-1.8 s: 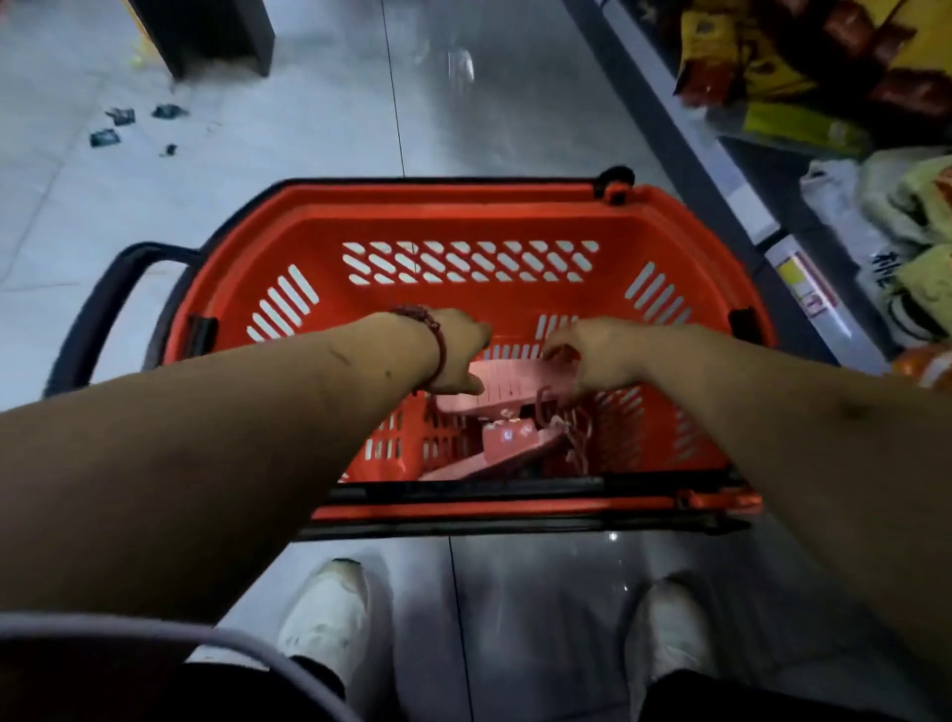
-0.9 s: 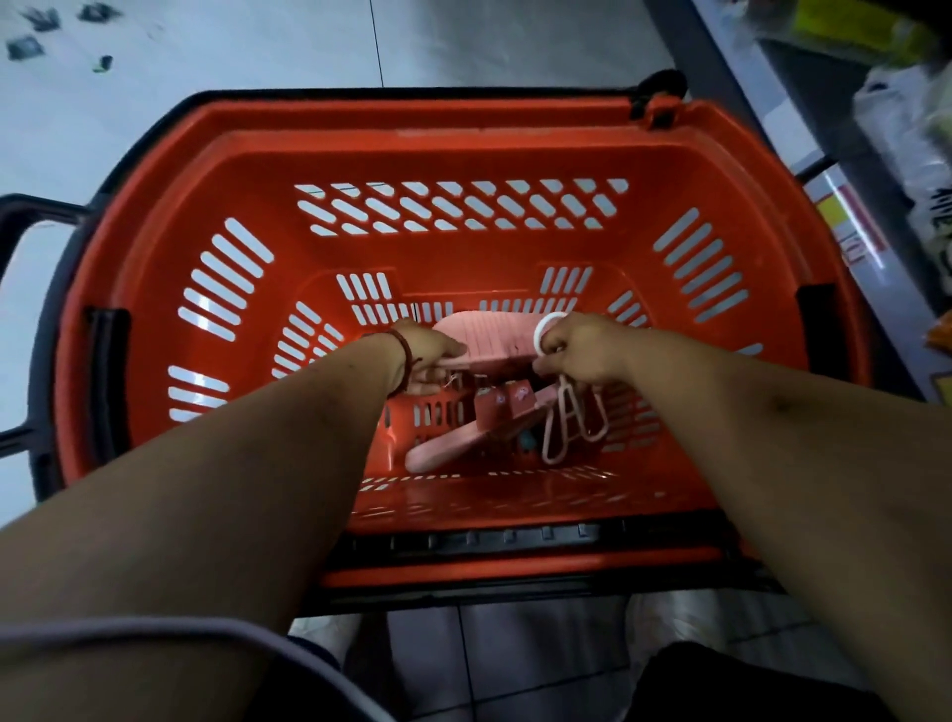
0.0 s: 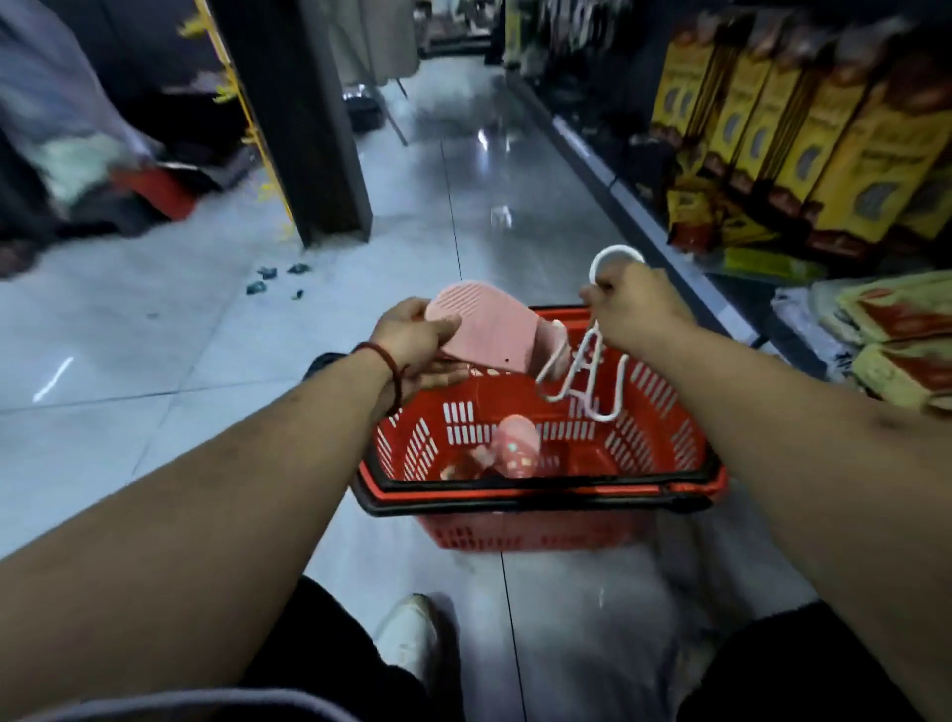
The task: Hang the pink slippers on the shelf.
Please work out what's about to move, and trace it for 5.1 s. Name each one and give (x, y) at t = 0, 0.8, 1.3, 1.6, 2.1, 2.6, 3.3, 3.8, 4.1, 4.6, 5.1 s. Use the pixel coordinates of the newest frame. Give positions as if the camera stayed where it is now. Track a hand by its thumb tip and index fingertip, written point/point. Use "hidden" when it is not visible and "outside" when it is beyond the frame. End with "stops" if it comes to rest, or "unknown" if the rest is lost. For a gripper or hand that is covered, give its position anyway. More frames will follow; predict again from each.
pink slipper with cartoon strap: (491, 327) (483, 342) (490, 338) (506, 327) (518, 297) (502, 313) (476, 318) (494, 364) (506, 368) (510, 369) (481, 335)
white plastic slipper hanger: (592, 350) (543, 355) (554, 349) (571, 326) (574, 373) (556, 387) (529, 388) (548, 369) (568, 347) (572, 328) (530, 296)
left hand: (458, 323)/(454, 318) (446, 318)/(453, 326) (452, 314)/(461, 319) (461, 299)/(468, 304) (495, 325)/(479, 275) (508, 350)/(481, 270) (458, 340)/(446, 285) (480, 367)/(486, 305) (492, 383)/(508, 320) (522, 395)/(523, 321) (497, 324)/(491, 308)
right hand: (584, 282)/(597, 304) (541, 328)/(532, 325) (548, 319)/(537, 324) (568, 332)/(545, 301) (562, 325)/(557, 331) (535, 334)/(536, 341) (528, 337)/(521, 349) (539, 306)/(543, 331) (562, 280)/(564, 309) (565, 262)/(568, 284) (523, 254)/(519, 255)

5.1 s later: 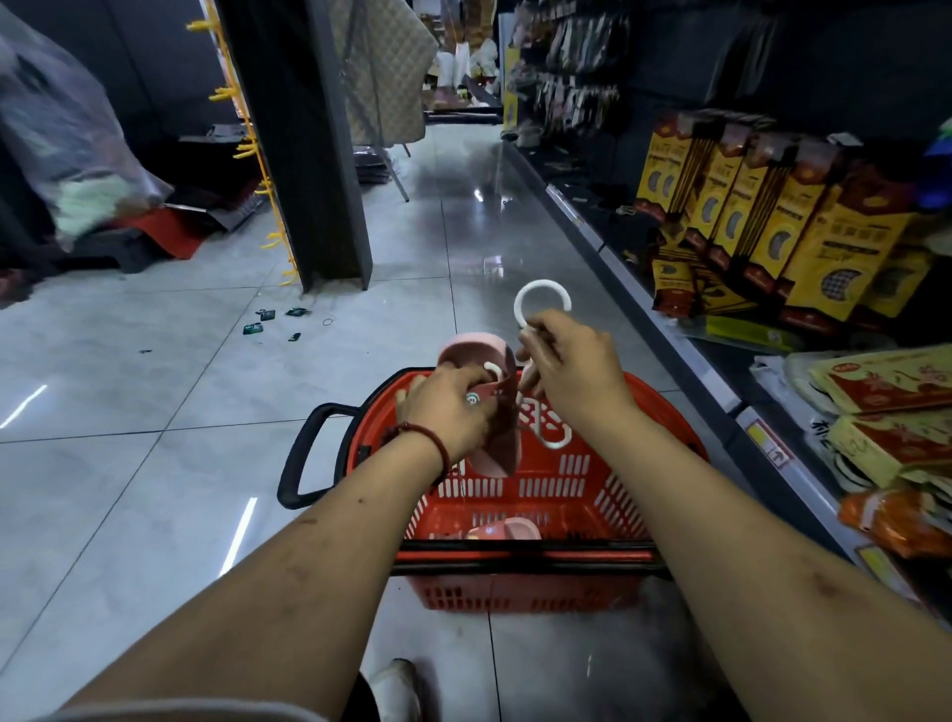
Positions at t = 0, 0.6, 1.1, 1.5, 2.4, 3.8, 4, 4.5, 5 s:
pink slipper with cartoon strap: (483, 402) (446, 370) (467, 338) (416, 373) (449, 445) (454, 439) (448, 442) (432, 430) (432, 382)
pink slipper with cartoon strap: (503, 530) (503, 530) (449, 489) (460, 475) (519, 405) (536, 440) (533, 443) (496, 445) (476, 454)
white plastic slipper hanger: (533, 372) (485, 334) (507, 287) (464, 338) (497, 424) (504, 424) (505, 424) (482, 407) (471, 367)
left hand: (499, 392)/(493, 375) (461, 349)/(456, 348) (482, 312)/(480, 314) (437, 355)/(429, 356) (471, 427)/(467, 417) (486, 413)/(461, 427) (483, 413)/(457, 424) (465, 392)/(455, 393) (455, 372)/(443, 371)
right hand: (527, 332)/(522, 332) (539, 446)/(535, 424) (474, 501)/(485, 456) (489, 464)/(488, 465) (547, 370)/(539, 362) (558, 368)/(549, 358) (548, 366)/(540, 357) (518, 370)/(520, 357) (504, 393)/(527, 366)

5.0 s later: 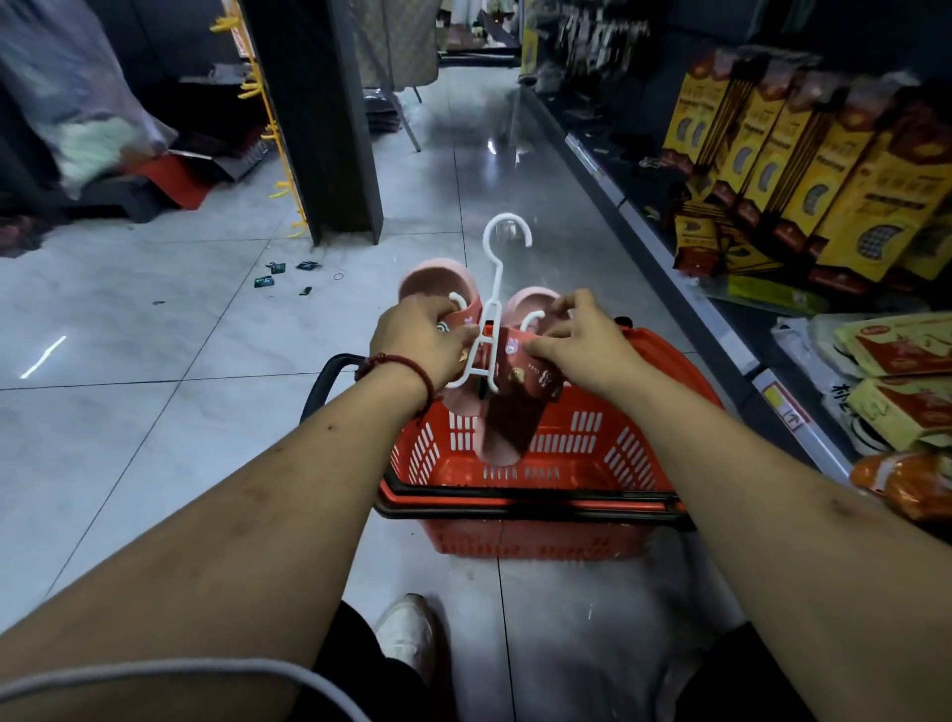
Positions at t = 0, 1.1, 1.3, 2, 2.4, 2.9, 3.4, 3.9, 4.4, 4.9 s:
pink slipper with cartoon strap: (451, 330) (593, 317) (749, 297) hidden hidden hidden (885, 346) (540, 351) (548, 366) (519, 355)
pink slipper with cartoon strap: (522, 375) (704, 347) (908, 338) hidden hidden hidden outside (617, 365) (621, 369) (624, 396)
white plastic slipper hanger: (491, 316) (669, 259) (876, 222) hidden hidden hidden outside (580, 310) (585, 326) (589, 354)
left hand: (475, 320)/(462, 319) (655, 286)/(619, 285) (839, 260)/(780, 260) unknown
right hand: (524, 343)/(548, 317) (703, 281)/(705, 267) (912, 264)/(928, 280) unknown

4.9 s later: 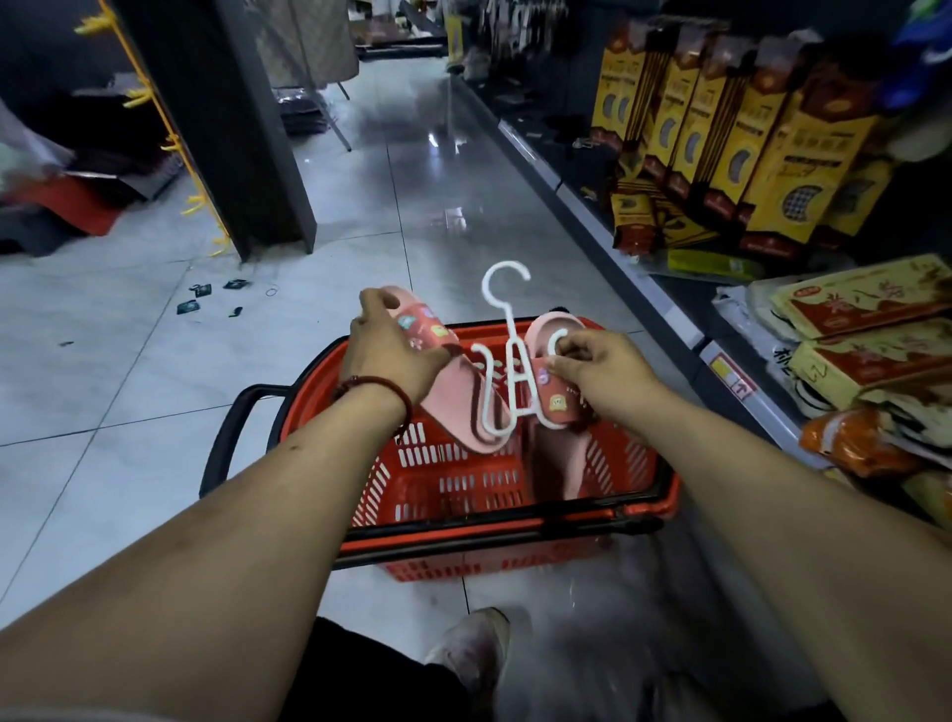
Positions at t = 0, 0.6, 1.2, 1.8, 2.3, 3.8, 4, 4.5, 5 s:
pink slipper with cartoon strap: (440, 368) (458, 375) (471, 409) (495, 390) (496, 376) (460, 351) (455, 321) (480, 375) (485, 387)
pink slipper with cartoon strap: (558, 399) (568, 373) (579, 373) (572, 399) (570, 384) (594, 400) (597, 406) (600, 392) (586, 400)
white plastic slipper hanger: (516, 357) (534, 323) (527, 393) (535, 335) (515, 331) (536, 309) (512, 343) (530, 309) (518, 316)
left hand: (453, 344)/(399, 301) (530, 356)/(496, 368) (521, 383)/(489, 414) (508, 344)/(506, 381) (520, 359)/(518, 365) (420, 291)/(433, 314) (412, 270)/(428, 291) (503, 333)/(480, 363) (506, 362)/(489, 371)
right hand: (544, 358)/(547, 364) (561, 332)/(561, 336) (587, 328)/(587, 327) (539, 346)/(545, 325) (519, 347)/(563, 304) (558, 348)/(574, 366) (548, 368)/(576, 387) (564, 340)/(572, 353) (556, 352)/(562, 353)

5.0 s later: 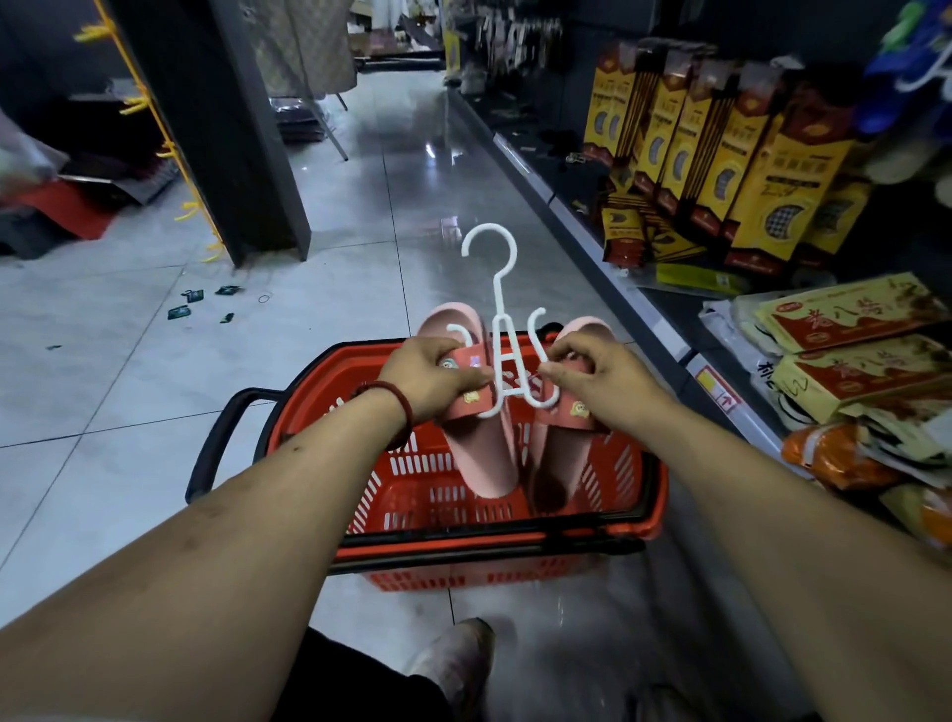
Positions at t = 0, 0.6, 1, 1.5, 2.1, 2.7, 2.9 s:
pink slipper with cartoon strap: (470, 397) (460, 409) (467, 408) (483, 372) (507, 400) outside outside
pink slipper with cartoon strap: (568, 411) (571, 386) (575, 384) (559, 404) (593, 408) outside hidden
white plastic slipper hanger: (503, 327) (516, 379) (529, 387) (537, 347) (565, 339) outside hidden
left hand: (491, 372)/(474, 381) (489, 395)/(477, 383) (498, 397)/(495, 378) (506, 370)/(489, 340) (536, 363)/(520, 367) outside unknown
right hand: (540, 364)/(545, 365) (577, 349)/(592, 335) (584, 342)/(588, 341) (554, 367)/(559, 377) (593, 363)/(589, 362) outside unknown

